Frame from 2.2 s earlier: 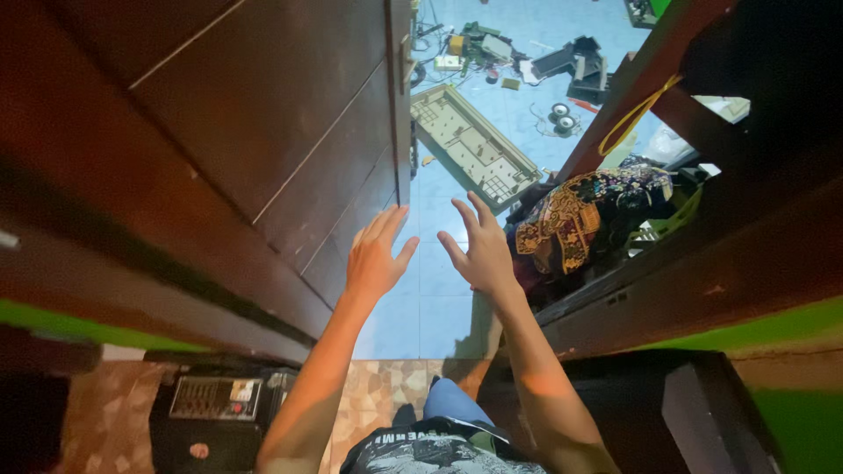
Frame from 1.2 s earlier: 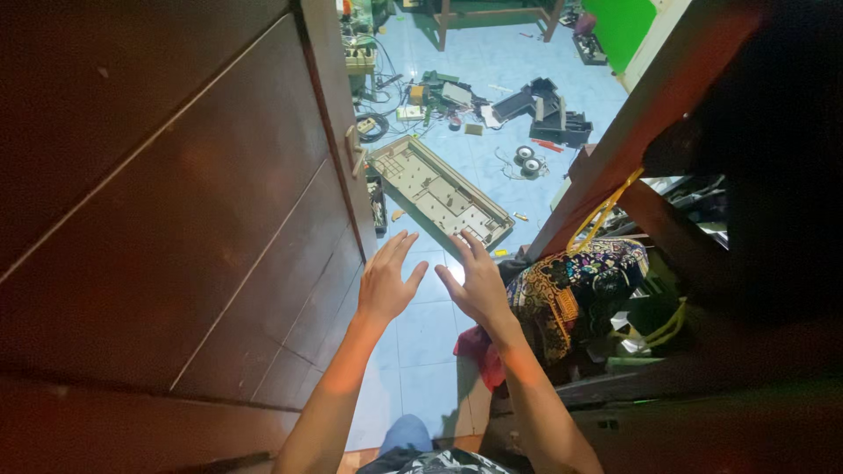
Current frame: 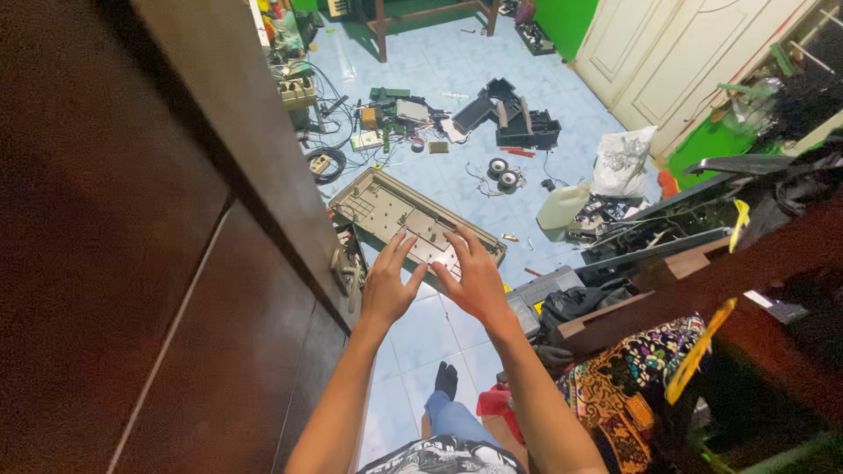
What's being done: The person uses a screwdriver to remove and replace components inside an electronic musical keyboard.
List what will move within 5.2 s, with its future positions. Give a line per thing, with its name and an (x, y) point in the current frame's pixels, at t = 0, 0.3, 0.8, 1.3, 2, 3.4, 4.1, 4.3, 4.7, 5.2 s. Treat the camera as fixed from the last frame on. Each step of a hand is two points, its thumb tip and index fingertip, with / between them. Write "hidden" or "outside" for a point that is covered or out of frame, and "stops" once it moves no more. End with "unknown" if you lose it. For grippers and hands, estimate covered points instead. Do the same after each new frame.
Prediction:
left hand: (425, 267)/(413, 238) (426, 259)/(417, 229) (434, 233)/(425, 205) (447, 186)/(440, 156) (446, 111)/(442, 84) (458, 11)/outside outside outside outside outside
right hand: (435, 266)/(448, 233) (437, 258)/(452, 228) (453, 231)/(469, 201) (464, 190)/(480, 163) (461, 118)/(476, 95) (476, 18)/(487, 1) outside outside outside outside

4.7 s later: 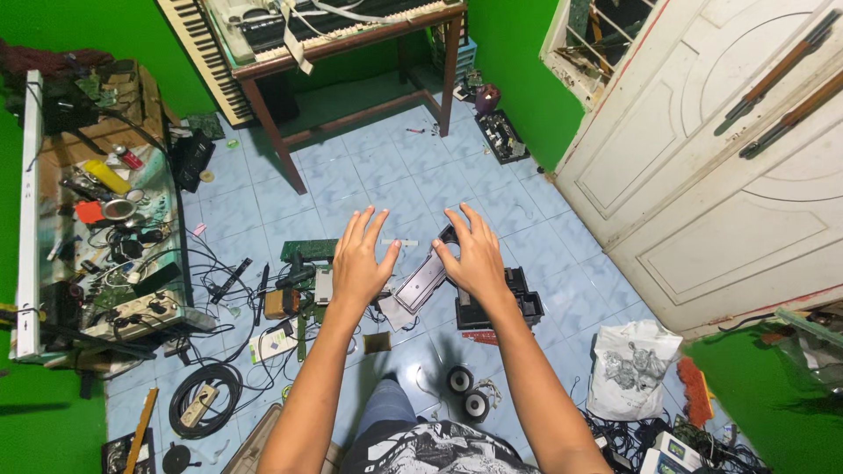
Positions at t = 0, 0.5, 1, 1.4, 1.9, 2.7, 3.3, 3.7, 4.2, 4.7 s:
left hand: (396, 244)/(384, 210) (387, 183)/(374, 155) (362, 136)/(352, 110) (354, 109)/(344, 84) (356, 58)/(346, 38) (377, 25)/(370, 3) outside outside outside outside
right hand: (435, 243)/(449, 210) (412, 182)/(421, 152) (385, 143)/(392, 116) (383, 109)/(389, 81) (376, 66)/(380, 42) (391, 26)/(395, 4) outside outside outside outside

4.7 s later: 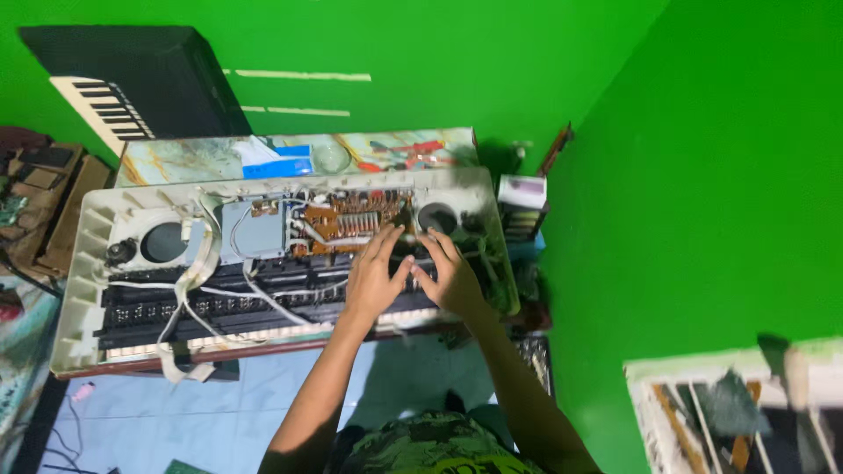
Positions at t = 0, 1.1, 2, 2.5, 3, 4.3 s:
left hand: (410, 258)/(399, 227) (401, 215)/(390, 189) (389, 173)/(381, 150) (397, 164)/(390, 145) (399, 174)/(393, 160) (401, 187)/(397, 191)
right hand: (415, 271)/(421, 237) (421, 212)/(427, 183) (407, 171)/(416, 146) (409, 168)/(416, 151) (407, 172)/(410, 155) (414, 183)/(409, 181)

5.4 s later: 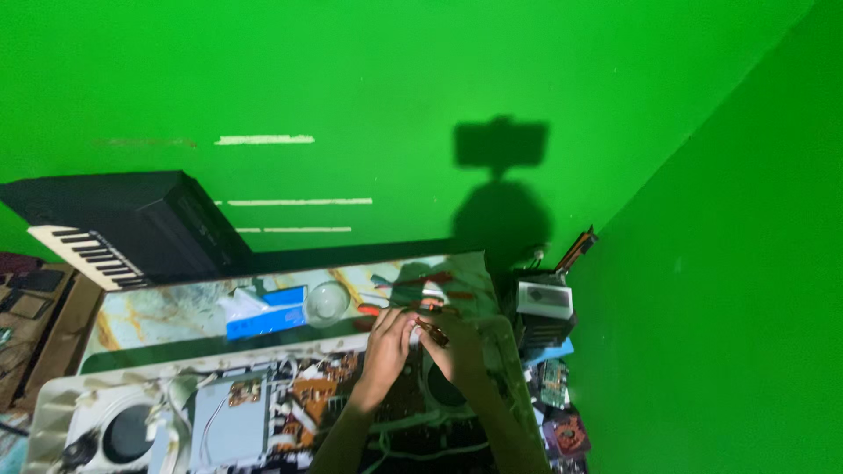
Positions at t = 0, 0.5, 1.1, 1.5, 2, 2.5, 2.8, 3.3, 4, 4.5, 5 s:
screwdriver with dark amber handle: (433, 332) (433, 432) (420, 444) (441, 447) (516, 464) outside outside outside outside outside outside
left hand: (410, 324)/(413, 314) (414, 414)/(415, 404) (416, 441)/(417, 427) (436, 448)/(433, 433) outside/(502, 463) outside outside outside outside outside outside
right hand: (420, 332)/(422, 316) (417, 429)/(422, 416) (411, 449)/(417, 434) (439, 456)/(444, 443) outside outside outside outside outside outside outside

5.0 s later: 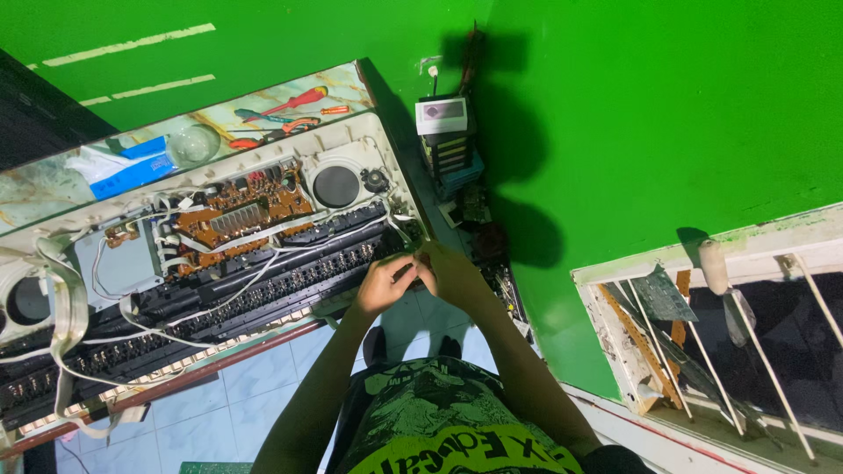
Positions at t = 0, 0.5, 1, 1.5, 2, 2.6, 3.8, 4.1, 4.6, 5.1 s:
left hand: (414, 269)/(415, 259) (416, 270)/(417, 256) (415, 271)/(418, 264) (416, 271)/(420, 262) (418, 267)/(421, 260) (416, 271)/(420, 265) (422, 279)/(423, 273) (423, 281)/(425, 281) (418, 287)/(422, 277) (419, 287)/(421, 279)
right hand: (419, 265)/(421, 256) (419, 266)/(424, 257) (415, 262)/(421, 260) (418, 265)/(422, 257) (420, 261)/(424, 250) (413, 273)/(420, 260) (421, 270)/(429, 265) (421, 275)/(429, 271) (419, 279)/(426, 278) (418, 278)/(424, 279)

